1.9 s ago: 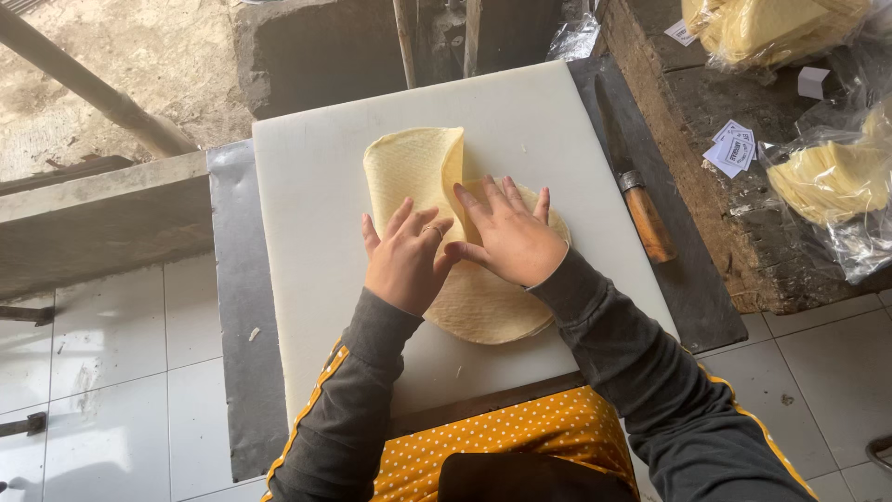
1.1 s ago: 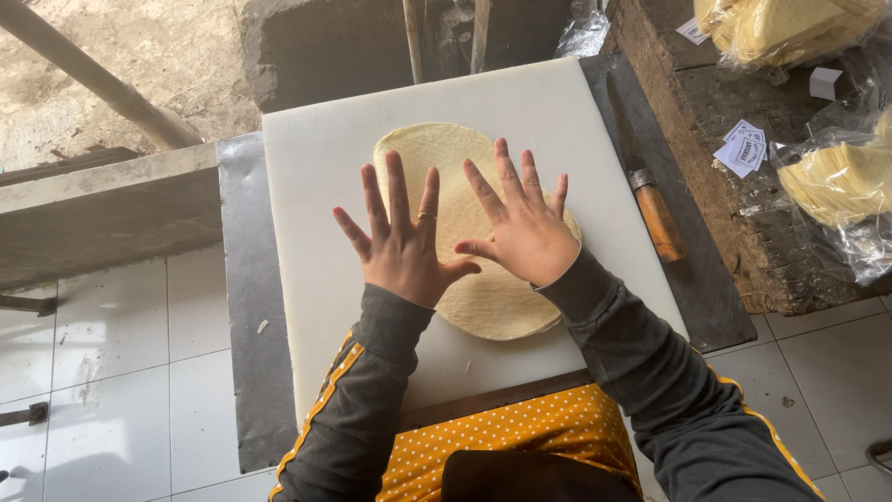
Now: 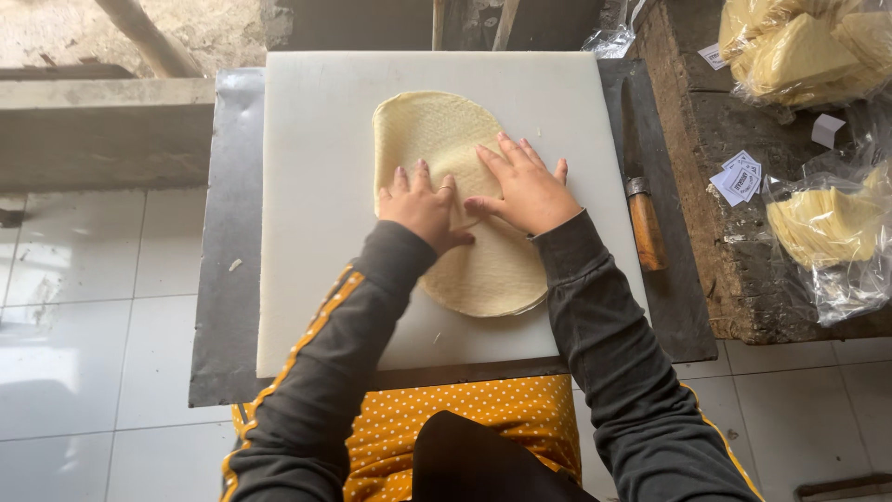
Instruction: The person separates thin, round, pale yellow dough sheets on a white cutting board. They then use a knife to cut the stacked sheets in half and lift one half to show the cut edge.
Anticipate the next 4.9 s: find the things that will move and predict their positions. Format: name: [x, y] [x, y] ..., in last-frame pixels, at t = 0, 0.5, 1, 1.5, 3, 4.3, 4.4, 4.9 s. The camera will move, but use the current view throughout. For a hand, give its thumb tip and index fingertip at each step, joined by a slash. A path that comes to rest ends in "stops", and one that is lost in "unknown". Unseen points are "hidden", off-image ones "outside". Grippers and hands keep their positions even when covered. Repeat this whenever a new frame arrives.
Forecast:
thin layered bunch of round yellow dough sheets: [436, 156] [437, 151] [414, 119] [343, 116] [423, 133] [422, 132] [420, 130] [419, 138]
left hand: [470, 243]/[449, 173] [471, 224]/[462, 205] [374, 111]/[377, 115] [275, 106]/[277, 99] [449, 173]/[456, 174] [454, 167]/[446, 166] [455, 167]/[447, 164] [430, 155]/[432, 153]
right hand: [467, 206]/[482, 149] [496, 173]/[516, 175] [473, 229]/[493, 218] [404, 247]/[424, 238] [465, 168]/[470, 167] [476, 157]/[482, 158] [463, 160]/[472, 150] [471, 144]/[483, 150]

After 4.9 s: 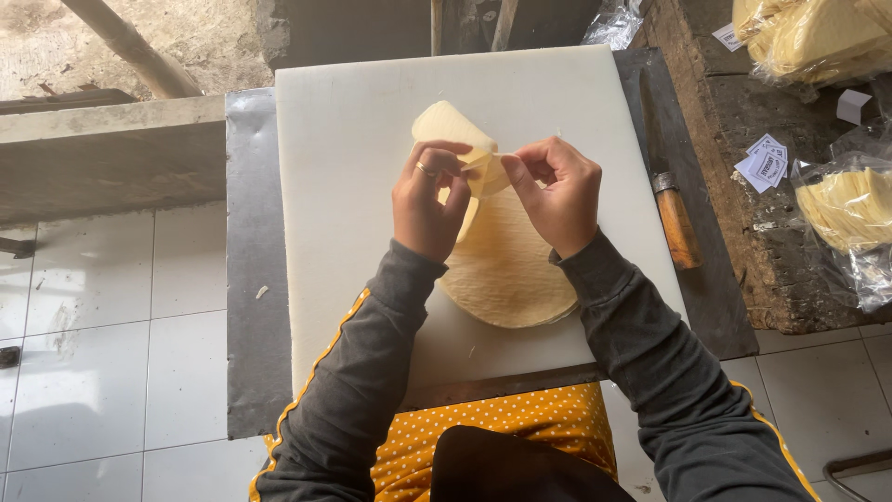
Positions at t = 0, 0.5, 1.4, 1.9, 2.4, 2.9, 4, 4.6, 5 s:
thin layered bunch of round yellow dough sheets: [452, 156] [456, 162] [464, 183] [472, 199] [472, 199] [474, 206] [473, 202] [483, 213] [470, 205]
single round pale yellow dough sheet: hidden [495, 172] [499, 189] [508, 210] [513, 211] [519, 201] [511, 210] [519, 215] [513, 195]
left hand: [461, 172]/[464, 170] [455, 174]/[470, 161] [454, 164]/[464, 151] [475, 171]/[460, 159] [461, 177]/[470, 165] [468, 171]/[461, 161] [477, 183]/[479, 166] [478, 184]/[474, 156] [458, 159]/[453, 151]
right hand: [504, 157]/[515, 162] [514, 158]/[506, 150] [505, 163]/[505, 149] [497, 171]/[488, 154] [505, 173]/[493, 161] [509, 168]/[499, 155] [488, 172]/[497, 165] [492, 179]/[499, 157] [521, 148]/[524, 159]

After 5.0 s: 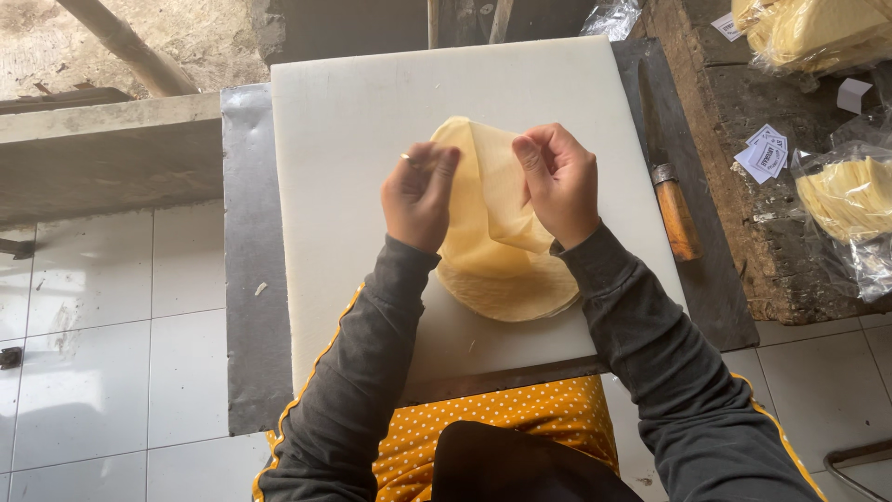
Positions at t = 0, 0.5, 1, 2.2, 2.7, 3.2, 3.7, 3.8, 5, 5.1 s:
thin layered bunch of round yellow dough sheets: [468, 204] [473, 206] [475, 209] [404, 178] [338, 190] [333, 200] stops
single round pale yellow dough sheet: [511, 192] [523, 200] [516, 206] [514, 159] [564, 178] [569, 335] [535, 357] [531, 291] [515, 247] [515, 246]
left hand: [455, 157]/[451, 149] [469, 170]/[455, 133] [478, 188]/[467, 179] [345, 130]/[343, 110] [284, 174]/[270, 161] [536, 295]/[536, 271] [476, 308]/[470, 294] [486, 229]/[474, 221] [439, 257]/[432, 189] [445, 254]/[429, 191]
right hand: [519, 145]/[522, 157] [508, 151]/[510, 154] [498, 179]/[497, 168] [544, 115]/[538, 124] [605, 107]/[586, 125] [595, 302]/[591, 281] [606, 292]/[608, 277] [582, 225]/[595, 220] [585, 244]/[595, 199] [586, 245]/[596, 200]

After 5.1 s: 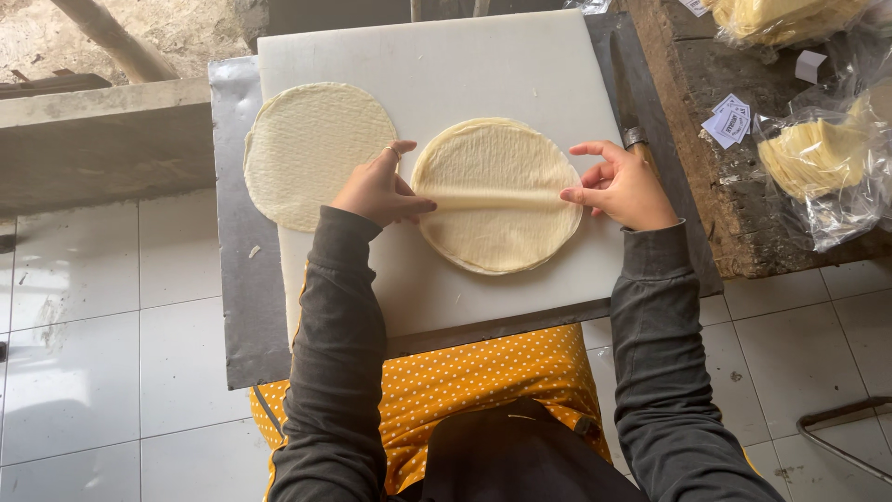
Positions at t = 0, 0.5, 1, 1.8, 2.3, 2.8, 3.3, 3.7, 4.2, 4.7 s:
thin layered bunch of round yellow dough sheets: [321, 155] [321, 155] [321, 155] [318, 160] [308, 155] [337, 160] [345, 158] [353, 159] stops
left hand: [429, 206]/[412, 147] [420, 213]/[410, 155] [482, 218]/[485, 161] [408, 196]/[382, 184] [360, 140]/[357, 139] [377, 140]/[379, 142] [388, 152]/[393, 154] [393, 152]/[396, 153] [382, 147]/[383, 149] [390, 145]/[387, 147]
right hand: [563, 195]/[571, 153] [563, 186]/[568, 162] [520, 208]/[530, 162] [463, 225]/[461, 149] [417, 134]/[410, 141] [392, 160]/[393, 145] [401, 146]/[402, 145] [405, 145]/[403, 145] [411, 139]/[410, 145] [414, 149]/[409, 142]

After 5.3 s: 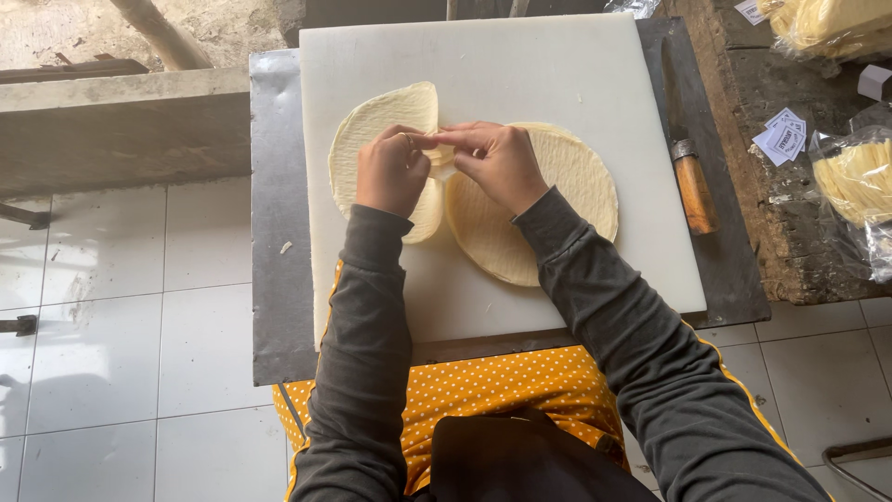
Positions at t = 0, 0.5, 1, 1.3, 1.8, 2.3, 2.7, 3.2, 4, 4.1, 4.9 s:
thin layered bunch of round yellow dough sheets: [389, 159] [408, 158] [406, 162] [415, 158] [425, 175] [437, 172] [444, 182] [439, 184] [449, 187] [458, 188] [460, 185]
left hand: [421, 152]/[433, 140] [427, 132]/[419, 130] [432, 143]/[429, 140] [405, 118]/[394, 127] [439, 138]/[420, 138] [422, 136]/[417, 120] [440, 130]/[433, 131] [422, 145]/[426, 118] [435, 135]/[429, 135] [440, 141]/[436, 139] [434, 125]/[425, 128]
right hand: [459, 154]/[440, 138] [454, 131]/[475, 138] [451, 138]/[449, 129] [462, 125]/[470, 125] [448, 142]/[455, 135] [451, 145]/[442, 132] [449, 142]/[457, 138] [456, 137]/[460, 128] [460, 146]/[463, 136] [461, 146]/[468, 136] [476, 129]/[471, 120]

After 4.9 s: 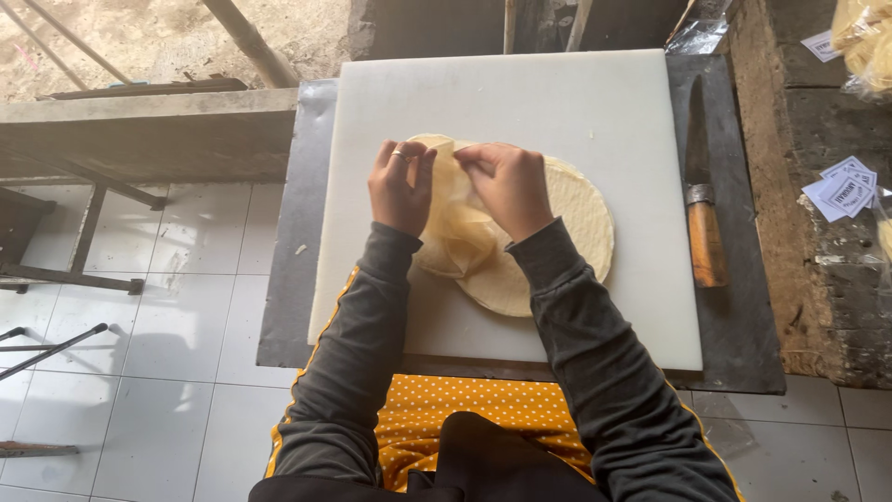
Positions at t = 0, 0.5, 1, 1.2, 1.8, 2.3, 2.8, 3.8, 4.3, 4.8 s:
thin layered bunch of round yellow dough sheets: [447, 209] [440, 212] [439, 203] [439, 200] [439, 197] [435, 192] [441, 197] [437, 199] [444, 200] [439, 183]
left hand: [428, 152]/[422, 154] [419, 175]/[446, 163] [424, 153]/[422, 154] [421, 155]/[434, 145] [423, 156]/[426, 147] [422, 156]/[406, 144] [424, 152]/[417, 146] [429, 161]/[431, 157] [440, 166]/[436, 154] [403, 138]/[407, 140]
right hand: [464, 158]/[459, 149] [457, 157]/[455, 154] [467, 149]/[470, 144] [465, 152]/[459, 146] [459, 173]/[439, 149] [449, 163]/[467, 143] [455, 146]/[465, 149] [452, 150]/[461, 158] [440, 165]/[457, 155] [463, 135]/[478, 152]

